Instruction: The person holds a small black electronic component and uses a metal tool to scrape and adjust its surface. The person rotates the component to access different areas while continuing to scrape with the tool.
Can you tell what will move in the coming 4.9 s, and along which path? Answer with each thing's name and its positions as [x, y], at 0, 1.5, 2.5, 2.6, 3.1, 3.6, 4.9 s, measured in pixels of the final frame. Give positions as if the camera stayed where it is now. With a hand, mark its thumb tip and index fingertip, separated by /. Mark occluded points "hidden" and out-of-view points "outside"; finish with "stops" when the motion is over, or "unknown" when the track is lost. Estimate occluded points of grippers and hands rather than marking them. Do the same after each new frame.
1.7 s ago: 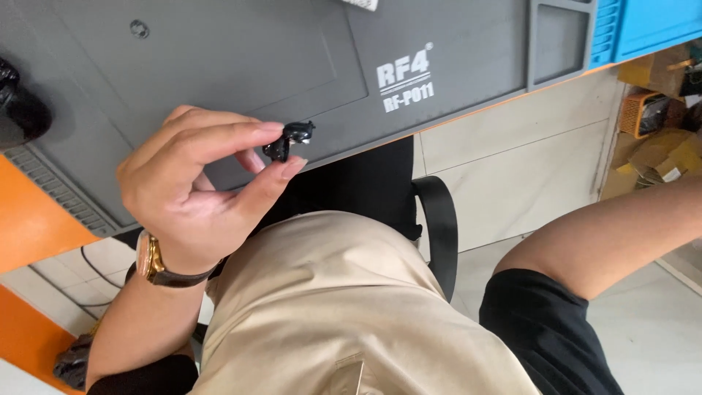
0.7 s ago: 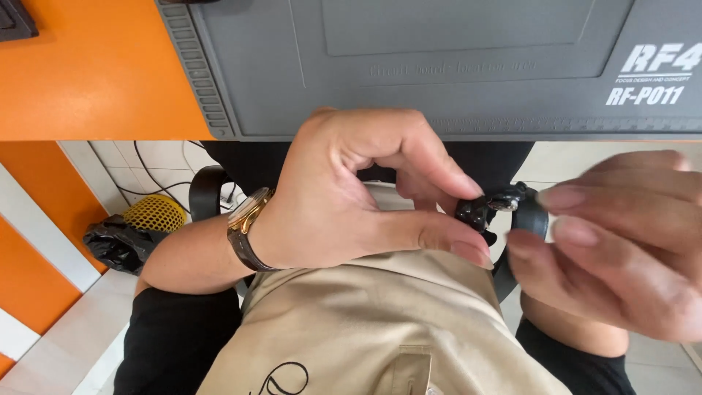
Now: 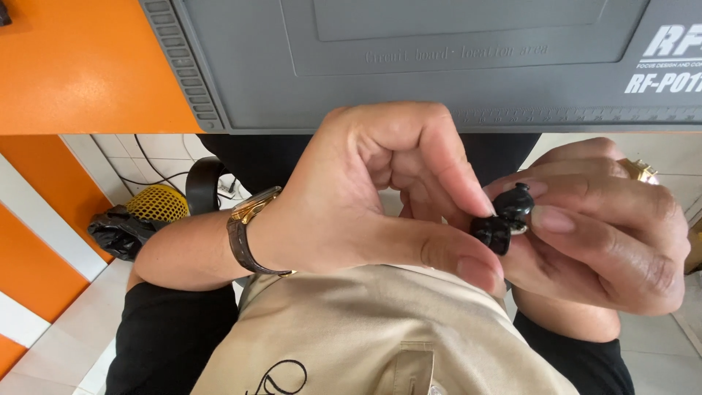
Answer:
opened black earbud: [503, 218] [519, 253] [517, 258] [518, 257] [522, 259] [510, 235] [500, 238]
left hand: [486, 276]/[468, 213] [483, 269]/[498, 232] [483, 258]/[496, 236] [485, 257]/[496, 236] [485, 256]/[498, 233] [479, 264]/[506, 205] [472, 277]/[470, 221]
right hand: [481, 228]/[551, 217] [506, 280]/[527, 270] [478, 273]/[517, 267] [482, 270]/[521, 272] [478, 264]/[519, 280] [476, 246]/[539, 252] [484, 261]/[539, 247]

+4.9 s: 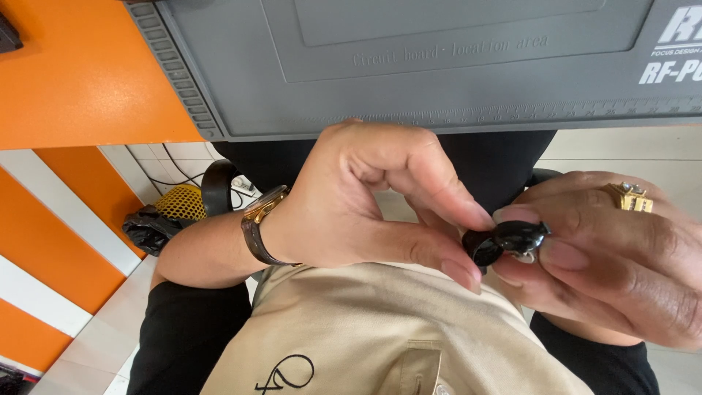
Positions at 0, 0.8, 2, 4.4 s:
opened black earbud: [506, 240] [502, 224] [512, 266] [484, 223]
left hand: [470, 283]/[469, 224] [483, 278]/[472, 220] [478, 293]/[458, 248] [466, 261]/[443, 233]
right hand: [493, 262]/[550, 250] [489, 257]/[558, 246] [503, 267]/[504, 285] [593, 337]/[497, 237]

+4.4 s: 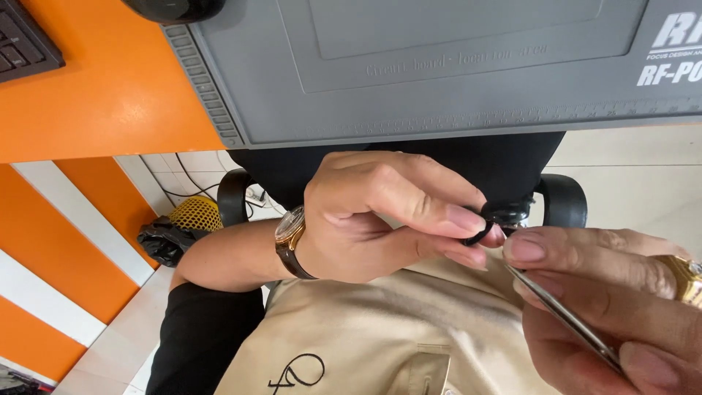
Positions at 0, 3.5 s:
opened black earbud: [497, 219] [488, 206]
left hand: [480, 258]/[458, 228] [449, 195]/[454, 212]

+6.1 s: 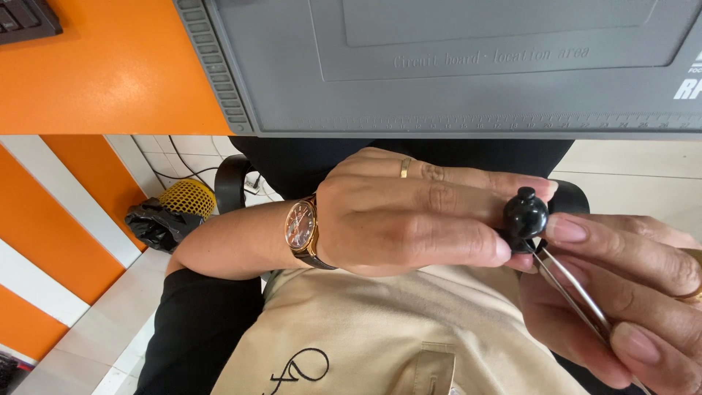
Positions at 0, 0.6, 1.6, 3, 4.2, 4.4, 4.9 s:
opened black earbud: [524, 219] [506, 219] [539, 224] [545, 230] [542, 215] [530, 200] [532, 187]
metal tweezers: [598, 324] [595, 323] hidden [671, 241] [667, 236] [673, 233] [639, 293]
left hand: [504, 237]/[503, 252] [494, 235]/[463, 248] [503, 237]/[521, 201] [514, 251]/[536, 211] [509, 236]/[527, 196] [504, 218]/[526, 181] [495, 201]/[506, 175]
right hand: [610, 368]/[615, 328] [604, 382]/[619, 330] [695, 265]/[635, 241] [603, 222]/[578, 204] [599, 216]/[588, 195] [606, 212]/[600, 193] [515, 197]/[580, 189]

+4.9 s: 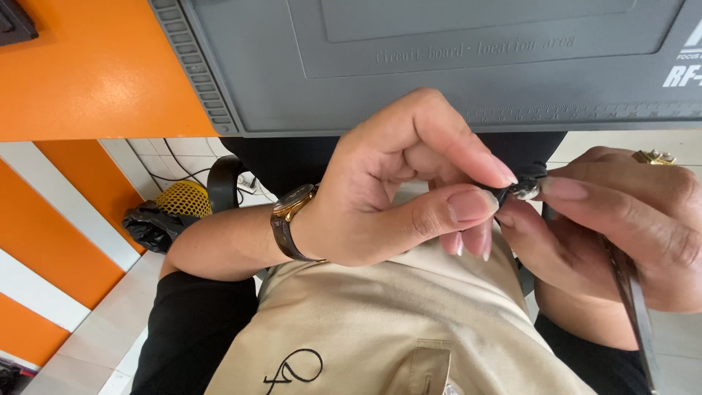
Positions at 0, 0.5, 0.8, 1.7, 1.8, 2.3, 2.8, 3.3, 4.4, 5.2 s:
opened black earbud: [520, 187] [519, 192] [522, 198] [522, 209] [526, 214] [531, 214] [531, 216] [535, 220] [527, 218] [528, 218]
metal tweezers: [630, 291] [601, 301] [599, 301] [618, 307] [642, 308] [644, 309] [639, 309] [652, 312] [622, 318] [635, 320]
left hand: [479, 204]/[490, 177] [484, 203]/[496, 184] [493, 213]/[503, 190] [481, 223]/[497, 204] [480, 226]/[494, 211] [475, 219]/[497, 208] [475, 216]/[499, 208] [474, 213]/[494, 204] [490, 206]/[509, 202] [486, 205]/[508, 206]
right hand: [505, 196]/[570, 187] [522, 189]/[557, 186] [504, 210]/[557, 199] [509, 235]/[559, 208] [514, 240]/[564, 213] [501, 238]/[544, 210] [505, 240]/[536, 215] [509, 237]/[552, 222] [520, 242]/[554, 216] [520, 246]/[562, 222]

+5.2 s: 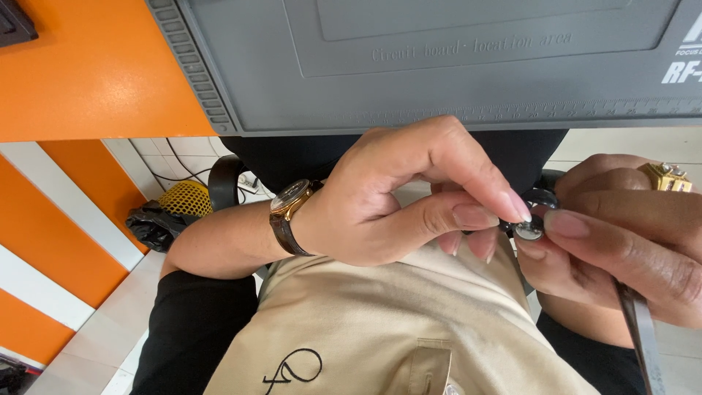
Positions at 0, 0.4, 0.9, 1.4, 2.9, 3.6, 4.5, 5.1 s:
opened black earbud: [529, 217] [530, 220] [519, 224] [512, 218] [518, 195] [524, 186] [519, 188] [537, 186]
metal tweezers: [637, 320] [640, 320] [629, 323] [618, 324] [658, 273] [635, 240] [630, 233] [648, 203]
left hand: [485, 205]/[508, 205] [486, 200]/[509, 198] [490, 195]/[509, 197] [493, 187]/[507, 190] [491, 191]/[525, 137] [493, 176]/[533, 132] [501, 186]/[534, 132] [496, 173]/[532, 125]
right hand: [522, 245]/[563, 221] [526, 247]/[559, 222] [513, 248]/[552, 223] [519, 245]/[544, 222] [534, 215]/[551, 204] [554, 191]/[559, 161] [537, 186]/[546, 162] [574, 202]/[571, 161]

